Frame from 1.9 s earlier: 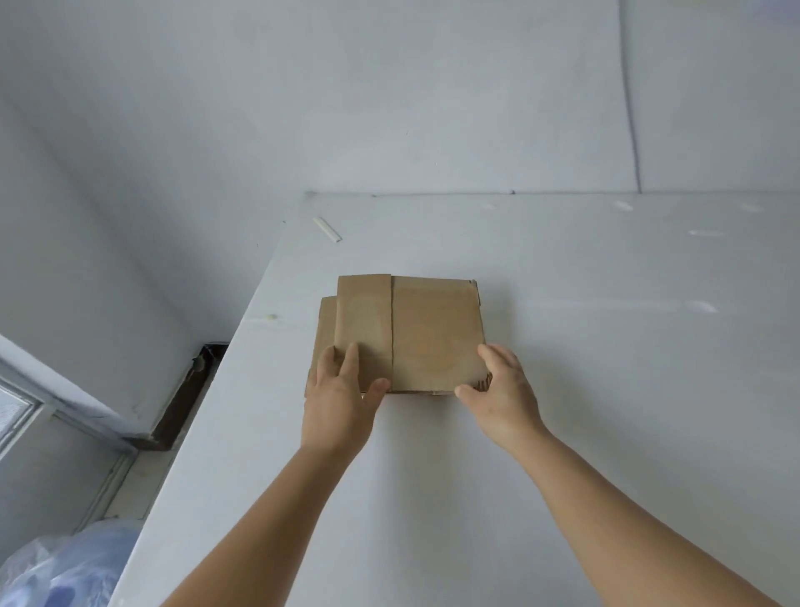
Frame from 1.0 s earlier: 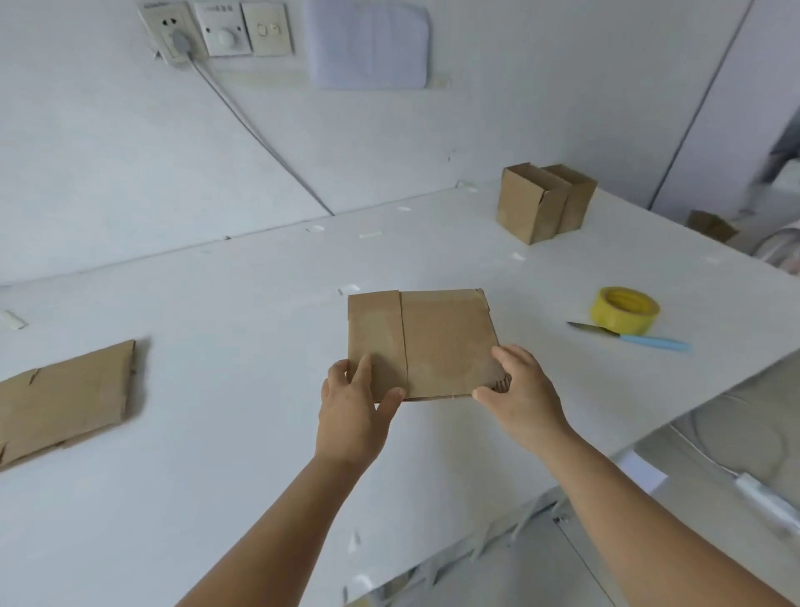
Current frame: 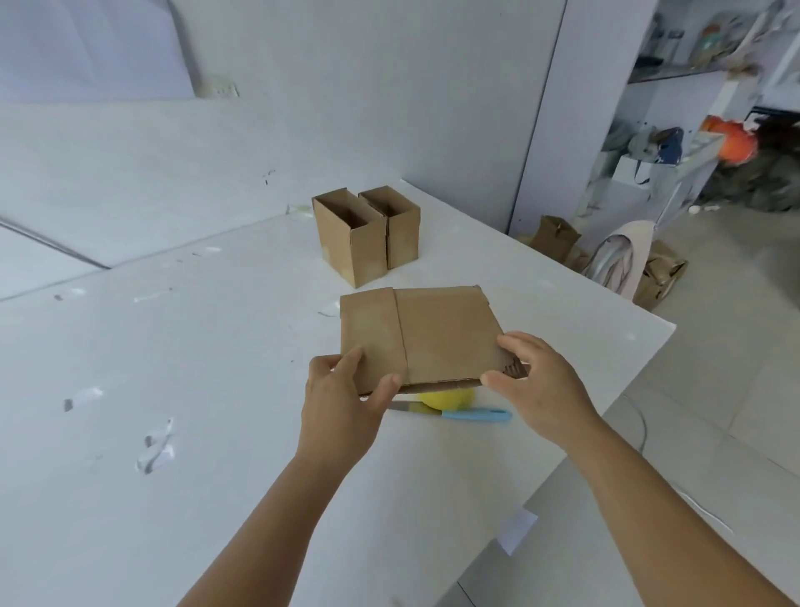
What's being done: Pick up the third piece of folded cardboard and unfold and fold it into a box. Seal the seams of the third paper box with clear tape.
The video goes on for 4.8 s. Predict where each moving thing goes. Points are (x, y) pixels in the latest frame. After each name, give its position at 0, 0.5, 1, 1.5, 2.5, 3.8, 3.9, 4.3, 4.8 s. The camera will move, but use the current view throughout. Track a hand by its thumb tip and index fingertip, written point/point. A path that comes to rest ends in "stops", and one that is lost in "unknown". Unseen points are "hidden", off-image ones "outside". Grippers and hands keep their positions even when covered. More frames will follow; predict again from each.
brown cardboard box: (425, 338) (374, 321) (380, 374) (377, 428) (364, 437) (364, 439) (364, 438) (369, 436) (371, 435)
yellowish roll of clear tape: (445, 398) (445, 398) (445, 398) (445, 398) (445, 398) (445, 398) (445, 398) (445, 398) (450, 372)
left hand: (392, 373)/(356, 342) (339, 342)/(299, 325) (345, 402)/(360, 422) (359, 479)/(343, 449) (326, 467)/(323, 440) (379, 438)/(347, 387) (370, 442)/(346, 385) (369, 429)/(345, 383) (372, 431)/(346, 383)
right hand: (485, 371)/(492, 333) (436, 291)/(432, 294) (421, 298)/(427, 333) (410, 425)/(393, 343) (398, 398)/(392, 381) (382, 417)/(351, 386) (384, 427)/(353, 385) (392, 396)/(360, 371) (454, 400)/(440, 395)

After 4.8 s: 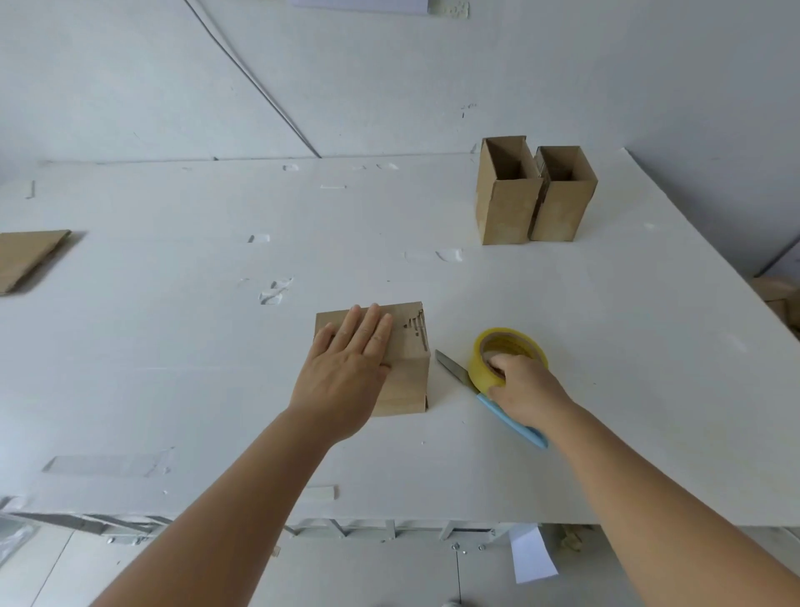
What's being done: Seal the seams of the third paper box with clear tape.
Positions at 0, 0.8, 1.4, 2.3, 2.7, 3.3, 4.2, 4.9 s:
yellowish roll of clear tape: (508, 359) (384, 257) (349, 266) (354, 276) (346, 273) (348, 288) (336, 295) (329, 305)
left hand: (384, 355)/(385, 304) (370, 343)/(374, 304) (342, 311)/(343, 308) (321, 304)/(325, 314) (320, 306)/(316, 317) (303, 307)/(289, 314) (285, 331)/(291, 330) (301, 348)/(296, 345)
right hand: (495, 388)/(487, 376) (397, 286)/(390, 265) (354, 308)/(361, 286) (377, 284)/(404, 248) (380, 288)/(392, 235) (374, 304)/(390, 264) (381, 294)/(386, 250) (376, 302)/(384, 269)

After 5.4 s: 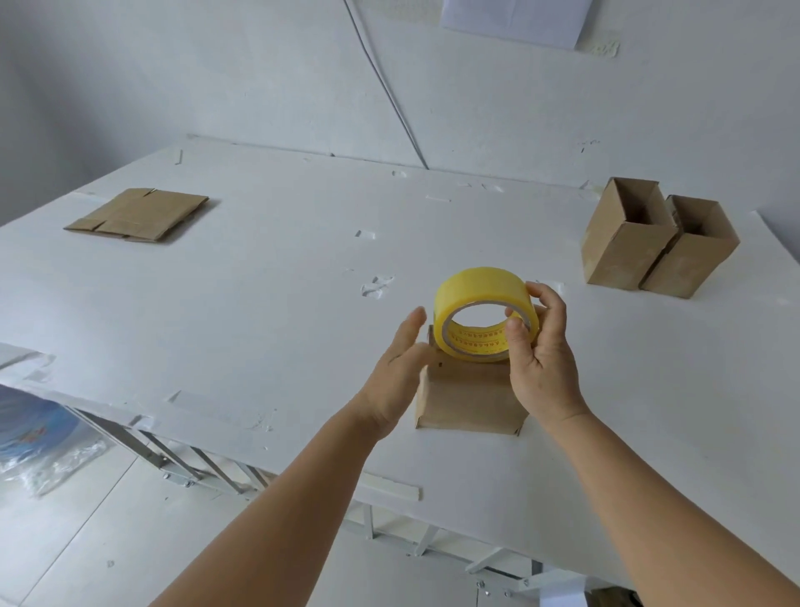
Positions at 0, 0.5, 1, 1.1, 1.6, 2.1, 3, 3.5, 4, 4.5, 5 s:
brown cardboard box: (470, 386) (476, 385) (479, 379) (482, 379) (482, 378) (468, 378) (478, 404) (478, 409) (479, 409) (482, 407) (485, 407)
yellowish roll of clear tape: (485, 314) (482, 316) (587, 333) (606, 349) (592, 373) (592, 371) (601, 396) (582, 374) (599, 357) (606, 353) (615, 350)
knife with light blue handle: hidden (587, 446) (587, 446) (587, 446) (587, 446) (587, 446) (587, 446) (587, 446) (570, 413) (604, 424) (619, 389)
left hand: (440, 351)/(429, 311) (485, 391)/(455, 311) (481, 389)/(458, 315) (482, 390)/(460, 316) (485, 388)/(459, 312) (558, 401)/(555, 314) (564, 367)/(565, 353) (562, 372)/(581, 370) (569, 360)/(576, 355) (568, 357)/(580, 352) (580, 358)/(594, 349)
right hand: (512, 318)/(520, 287) (488, 330)/(502, 310) (607, 276)/(587, 301) (607, 293)/(599, 314) (587, 329)/(588, 345) (582, 326)/(582, 343) (581, 375)/(572, 372) (581, 355)/(586, 350) (569, 418)/(596, 416) (611, 431)/(619, 446) (626, 394)/(642, 415)

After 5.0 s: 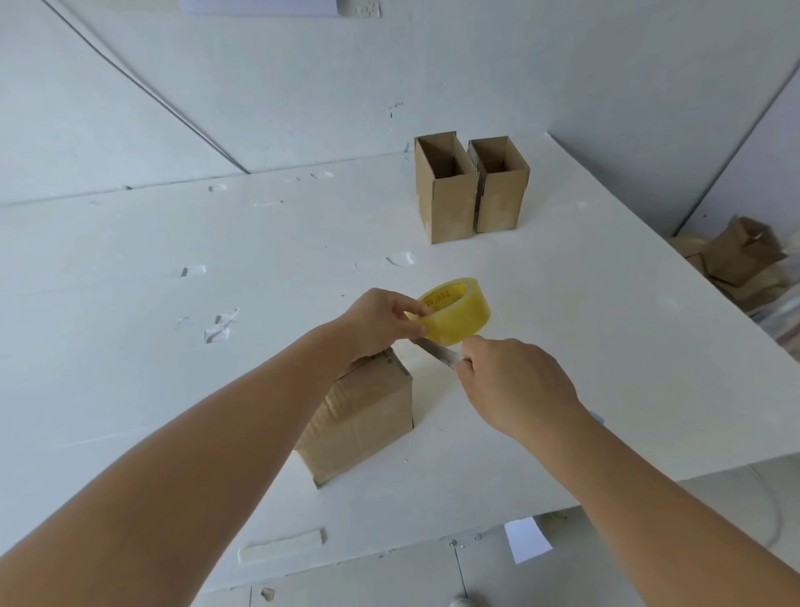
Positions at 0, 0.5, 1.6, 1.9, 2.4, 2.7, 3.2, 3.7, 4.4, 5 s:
brown cardboard box: (359, 415) (360, 413) (357, 407) (349, 405) (355, 408) (347, 413) (354, 414) (354, 414) (349, 393) (337, 399)
yellowish roll of clear tape: (451, 312) (453, 305) (415, 249) (341, 271) (338, 298) (343, 297) (348, 290) (394, 283) (457, 334) (455, 336)
knife with light blue handle: (450, 358) (436, 377) (480, 388) stops
left hand: (425, 330)/(434, 318) (427, 325)/(434, 312) (405, 291)/(401, 274) (330, 324)/(327, 300) (332, 343)/(334, 324) (339, 339)/(340, 321) (341, 334)/(341, 308) (381, 299)/(375, 300) (355, 387)/(358, 340) (305, 378)/(262, 348)
right hand: (467, 352)/(483, 368) (453, 378)/(458, 385) (398, 346)/(397, 362) (396, 351)/(396, 368) (412, 344)/(406, 340) (385, 333)/(386, 312) (356, 330)/(360, 307) (392, 290)/(395, 305) (420, 327)/(416, 342) (375, 354)/(373, 322)

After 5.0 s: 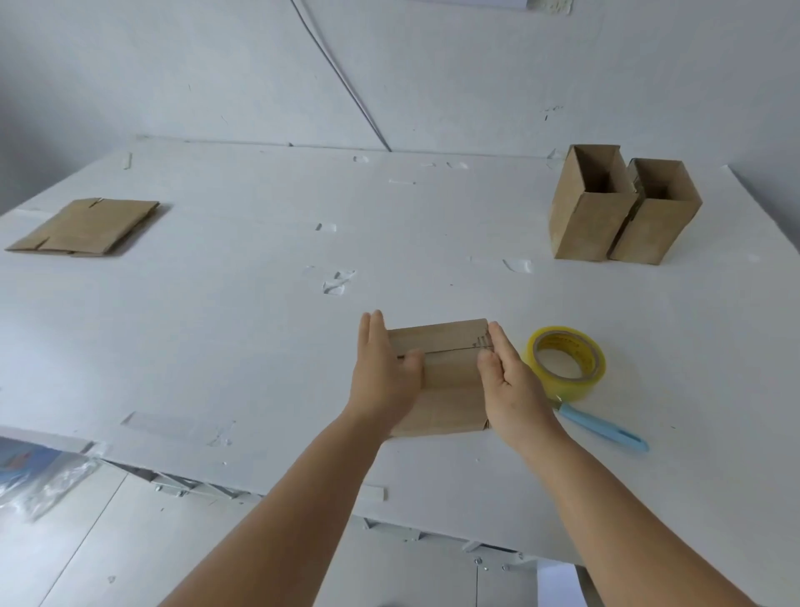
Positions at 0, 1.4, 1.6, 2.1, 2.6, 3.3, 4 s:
brown cardboard box: (438, 377) (452, 384) stops
yellowish roll of clear tape: (565, 360) (565, 360) (567, 357) (564, 303) (518, 231) (501, 227) (509, 236)
left hand: (412, 348)/(379, 309) (472, 366)/(467, 303) (476, 366)/(470, 306) (480, 348)/(475, 289) (477, 284)/(492, 266) (442, 256)/(451, 269) (438, 282)/(436, 287)
right hand: (483, 348)/(486, 316) (504, 320)/(510, 302) (551, 386)/(549, 378) (553, 323)/(546, 323) (489, 266)/(487, 249) (522, 241)/(551, 224) (542, 213)/(537, 213)

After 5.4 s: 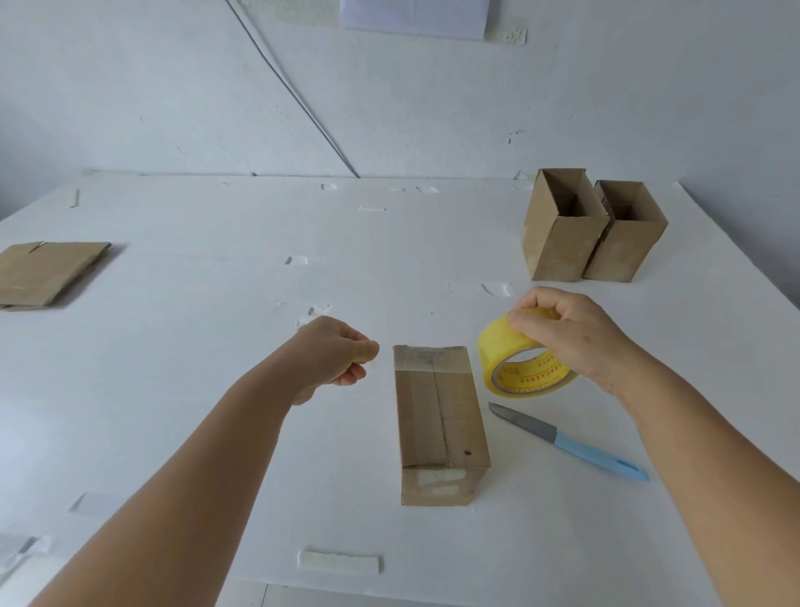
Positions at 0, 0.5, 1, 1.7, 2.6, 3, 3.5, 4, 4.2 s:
brown cardboard box: (439, 426) (439, 426) (439, 426) (434, 431) (425, 439) (420, 434) (427, 441) (432, 450) (434, 449)
yellowish roll of clear tape: (528, 354) (519, 359) (511, 373) (509, 378) (516, 398) (526, 386) (516, 366) (515, 352) (517, 350)
knife with light blue handle: (564, 442) (564, 442) (564, 442) (564, 442) (564, 442) (564, 442) (564, 442) (543, 427) (545, 419)
left hand: (371, 350)/(368, 358) (367, 357)/(366, 363) (397, 365)/(394, 382) (435, 368)/(412, 353) (470, 379)/(467, 338) (495, 372)/(502, 371) (488, 372)/(495, 365) (481, 362)/(492, 354) (484, 360)/(495, 354)
right hand: (510, 317)/(507, 322) (502, 323)/(500, 331) (497, 335)/(503, 348) (497, 338)/(501, 352) (485, 367)/(497, 375) (516, 341)/(510, 350) (537, 320)/(529, 307) (548, 428)/(537, 415) (559, 412)/(548, 415)

